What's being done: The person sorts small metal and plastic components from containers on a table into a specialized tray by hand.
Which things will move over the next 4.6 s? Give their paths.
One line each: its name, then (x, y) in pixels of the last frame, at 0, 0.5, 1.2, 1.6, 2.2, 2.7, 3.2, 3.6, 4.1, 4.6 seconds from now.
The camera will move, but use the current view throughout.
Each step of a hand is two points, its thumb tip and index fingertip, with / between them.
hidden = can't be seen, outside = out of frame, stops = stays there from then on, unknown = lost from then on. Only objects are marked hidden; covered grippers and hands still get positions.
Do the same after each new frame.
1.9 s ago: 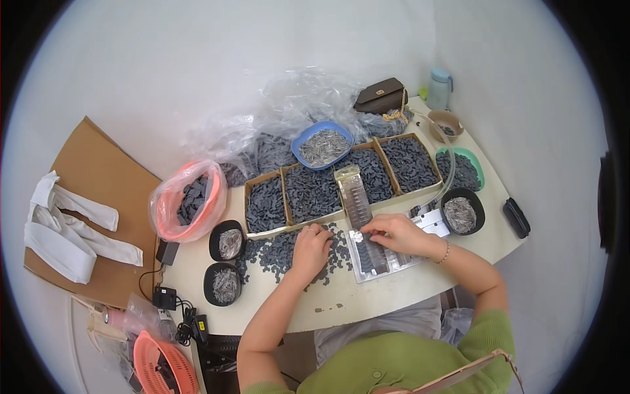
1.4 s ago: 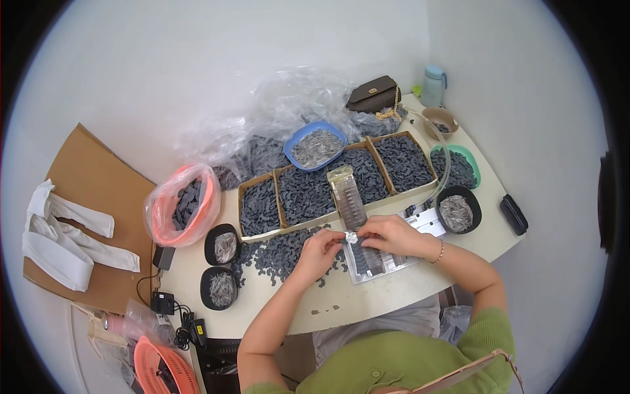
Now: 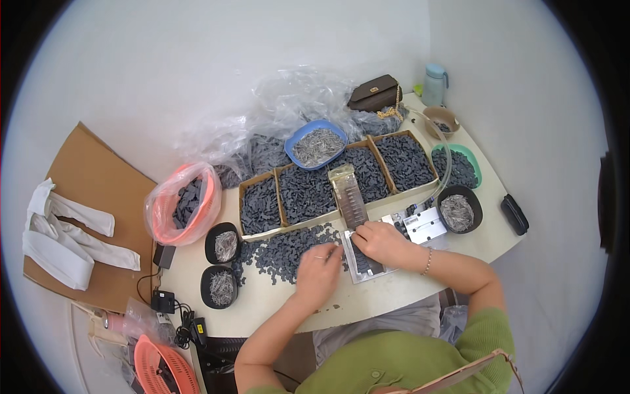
left hand: (338, 263)/(341, 248) (228, 272)/(222, 263) (357, 260)/(353, 254) (357, 259)/(354, 255) (356, 258)/(355, 254) (352, 259)/(353, 251) (356, 261)/(355, 256) (358, 264)/(357, 260) (356, 260)/(356, 256) (356, 258)/(355, 253)
right hand: (364, 246)/(360, 240) (366, 244)/(360, 237) (371, 254)/(364, 249) (368, 256)/(365, 251) (376, 253)/(365, 246) (372, 260)/(365, 252) (369, 259)/(367, 253) (366, 256)/(366, 251) (364, 246)/(362, 238) (370, 251)/(362, 240)

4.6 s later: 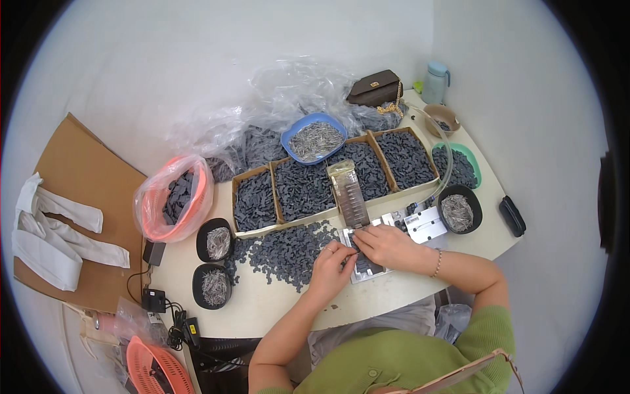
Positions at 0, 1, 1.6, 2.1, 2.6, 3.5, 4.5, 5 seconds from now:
left hand: (354, 257)/(353, 252) (354, 257)/(354, 253) (354, 256)/(355, 251) (349, 252)/(349, 247) (220, 263)/(217, 261) (204, 280)/(202, 279) (362, 268)/(362, 261) (220, 245)/(218, 244)
right hand: (369, 251)/(360, 239) (367, 245)/(358, 235) (374, 249)/(364, 245) (376, 253)/(364, 248) (415, 229)/(414, 215) (409, 232)/(411, 227) (406, 255)/(403, 244) (346, 166)/(348, 163)

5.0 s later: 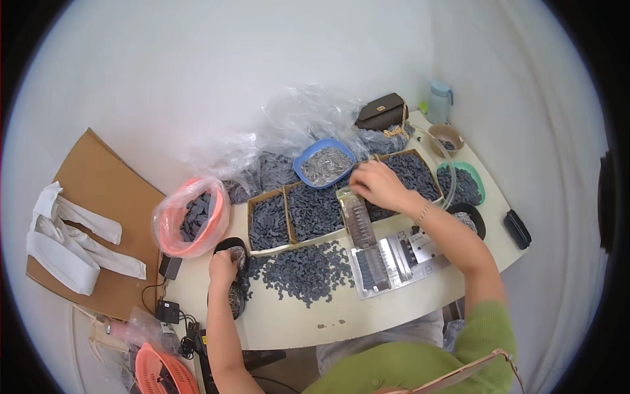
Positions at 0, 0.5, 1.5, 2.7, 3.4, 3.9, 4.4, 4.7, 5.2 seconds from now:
hinged jig cover plate with taped handle: (356, 217) (356, 217) (356, 217) (356, 217) (356, 217) (356, 217) (357, 217) (374, 264) (375, 273)
left hand: (236, 262)/(234, 261) (233, 255)/(230, 257) (378, 293)/(378, 274) (374, 288)/(370, 261) (377, 299)/(371, 272) (375, 301)/(368, 273) (363, 281)/(354, 254) (340, 284)/(342, 273) (337, 284)/(337, 269)
right hand: (355, 190)/(357, 186) (330, 174)/(329, 171) (371, 253)/(372, 248) (382, 265)/(376, 249) (391, 280)/(384, 266) (377, 266)/(379, 262) (352, 182)/(354, 170) (377, 267)/(373, 257) (378, 325)/(373, 305)

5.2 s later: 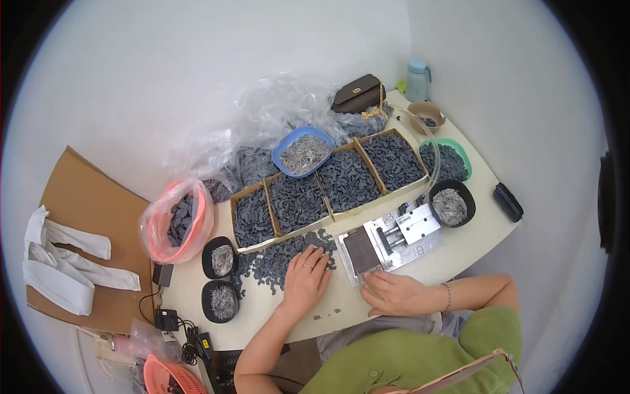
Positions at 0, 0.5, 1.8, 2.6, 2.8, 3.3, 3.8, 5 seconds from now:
hinged jig cover plate with taped handle: (365, 258) (342, 202) stops
left hand: (328, 272)/(326, 257) (356, 279)/(356, 266) (257, 225)/(261, 221) (356, 289)/(361, 276) (296, 238)/(300, 231) (311, 221)/(311, 217) (357, 286)/(362, 270) (327, 267)/(332, 259)
right hand: (375, 310)/(367, 290) (346, 197)/(341, 176) (398, 173)/(397, 170) (372, 270)/(367, 264) (376, 279)/(370, 272) (371, 191)/(365, 190) (361, 229)/(358, 223) (332, 246)/(332, 241)

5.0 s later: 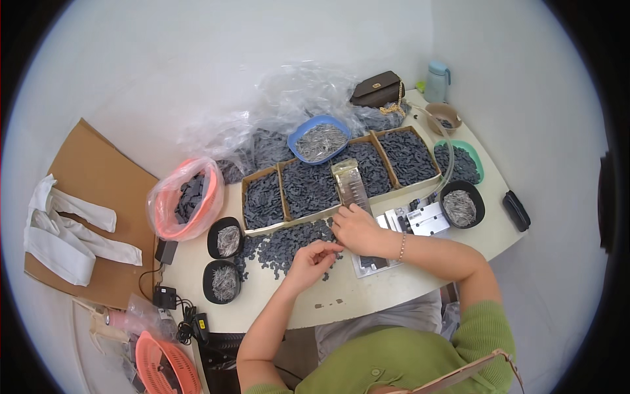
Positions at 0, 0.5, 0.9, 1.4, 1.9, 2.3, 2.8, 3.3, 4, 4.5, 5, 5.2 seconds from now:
left hand: (334, 256)/(339, 249) (359, 262)/(365, 253) (339, 254)/(342, 244) (351, 244)/(352, 240) (364, 255)/(366, 245) (330, 247)/(328, 241) (356, 244)/(360, 238) (348, 255)/(359, 238) (354, 256)/(360, 243) (363, 254)/(359, 238) (349, 263)/(348, 244) (275, 266)/(266, 250)
right hand: (341, 236)/(341, 231) (352, 227)/(351, 223) (373, 259)/(362, 249) (392, 289)/(388, 282) (383, 257)/(375, 253) (335, 230)/(335, 226) (369, 232)/(373, 226) (367, 235)/(366, 231) (366, 236)/(367, 232) (420, 193)/(416, 185) (461, 166)/(460, 159) (422, 185)/(421, 180)

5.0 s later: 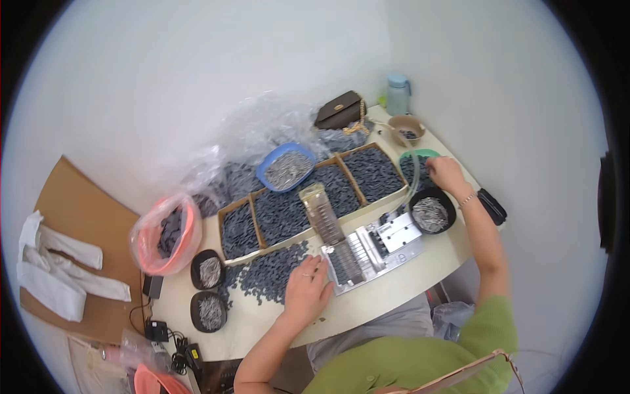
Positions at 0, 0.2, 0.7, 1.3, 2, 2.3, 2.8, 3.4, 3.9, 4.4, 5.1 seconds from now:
left hand: (327, 283)/(323, 265) (256, 294)/(245, 279) (208, 311)/(199, 304) (211, 310)/(207, 307) (209, 310)/(206, 311) (206, 305)/(203, 305) (350, 305)/(339, 273) (351, 289)/(333, 256) (360, 301)/(340, 266) (282, 284)/(263, 261) (205, 311)/(204, 312)
right hand: (428, 173)/(426, 167) (388, 199)/(386, 194) (344, 255)/(340, 251) (345, 255)/(336, 252) (549, 362)/(527, 345) (550, 364)/(536, 346) (537, 372)/(523, 367) (535, 371)/(521, 356) (533, 354)/(519, 348) (433, 219)/(432, 210) (440, 214)/(440, 212)

